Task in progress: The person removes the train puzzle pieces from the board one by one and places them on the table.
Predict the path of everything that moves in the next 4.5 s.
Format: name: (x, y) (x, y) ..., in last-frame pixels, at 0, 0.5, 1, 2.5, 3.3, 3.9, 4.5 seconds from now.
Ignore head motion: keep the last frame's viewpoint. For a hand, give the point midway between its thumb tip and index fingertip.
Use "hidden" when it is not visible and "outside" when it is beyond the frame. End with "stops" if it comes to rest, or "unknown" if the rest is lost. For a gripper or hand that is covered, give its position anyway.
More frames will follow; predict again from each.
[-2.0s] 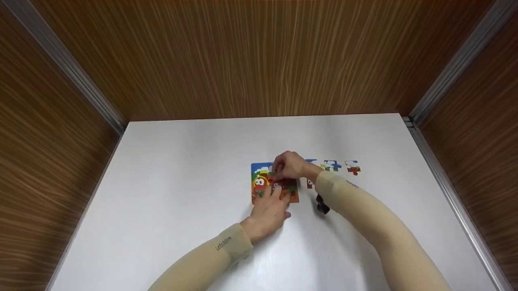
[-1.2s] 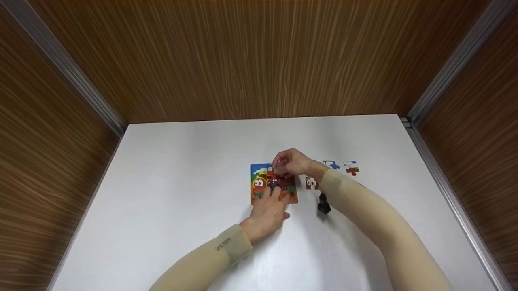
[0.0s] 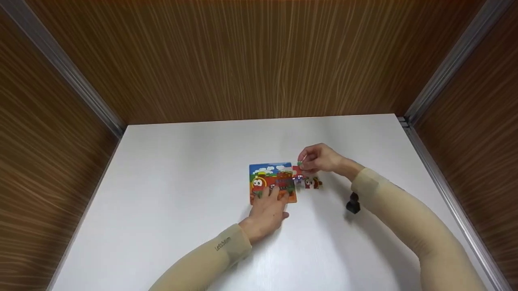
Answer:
red cross-shaped puzzle piece: (299, 175) (320, 177) (330, 184) (332, 184) (332, 188) hidden hidden
right hand: (304, 163) (327, 166) (335, 174) (334, 172) (305, 173) (288, 176) (286, 177)

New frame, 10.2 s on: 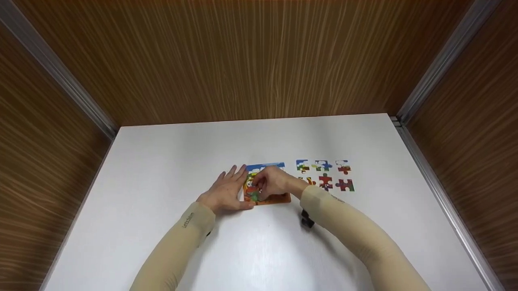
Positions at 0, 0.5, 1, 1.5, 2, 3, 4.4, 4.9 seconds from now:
corner puzzle piece with green cactus: (253, 197) (251, 196) (252, 195) (262, 191) (286, 190) (307, 203) stops
right hand: (260, 192) (260, 190) (260, 186) (269, 179) (293, 179) (314, 193) (315, 193) (302, 187)

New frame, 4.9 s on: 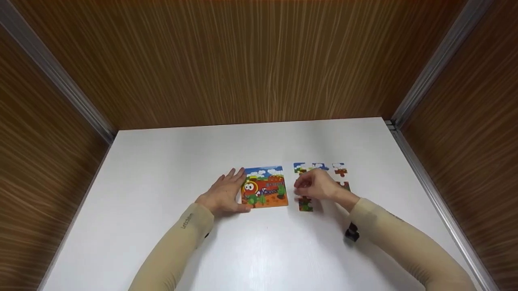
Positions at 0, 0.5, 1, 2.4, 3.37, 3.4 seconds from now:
right hand: (299, 189) (282, 190) (270, 191) (268, 193) (280, 186) (281, 186)

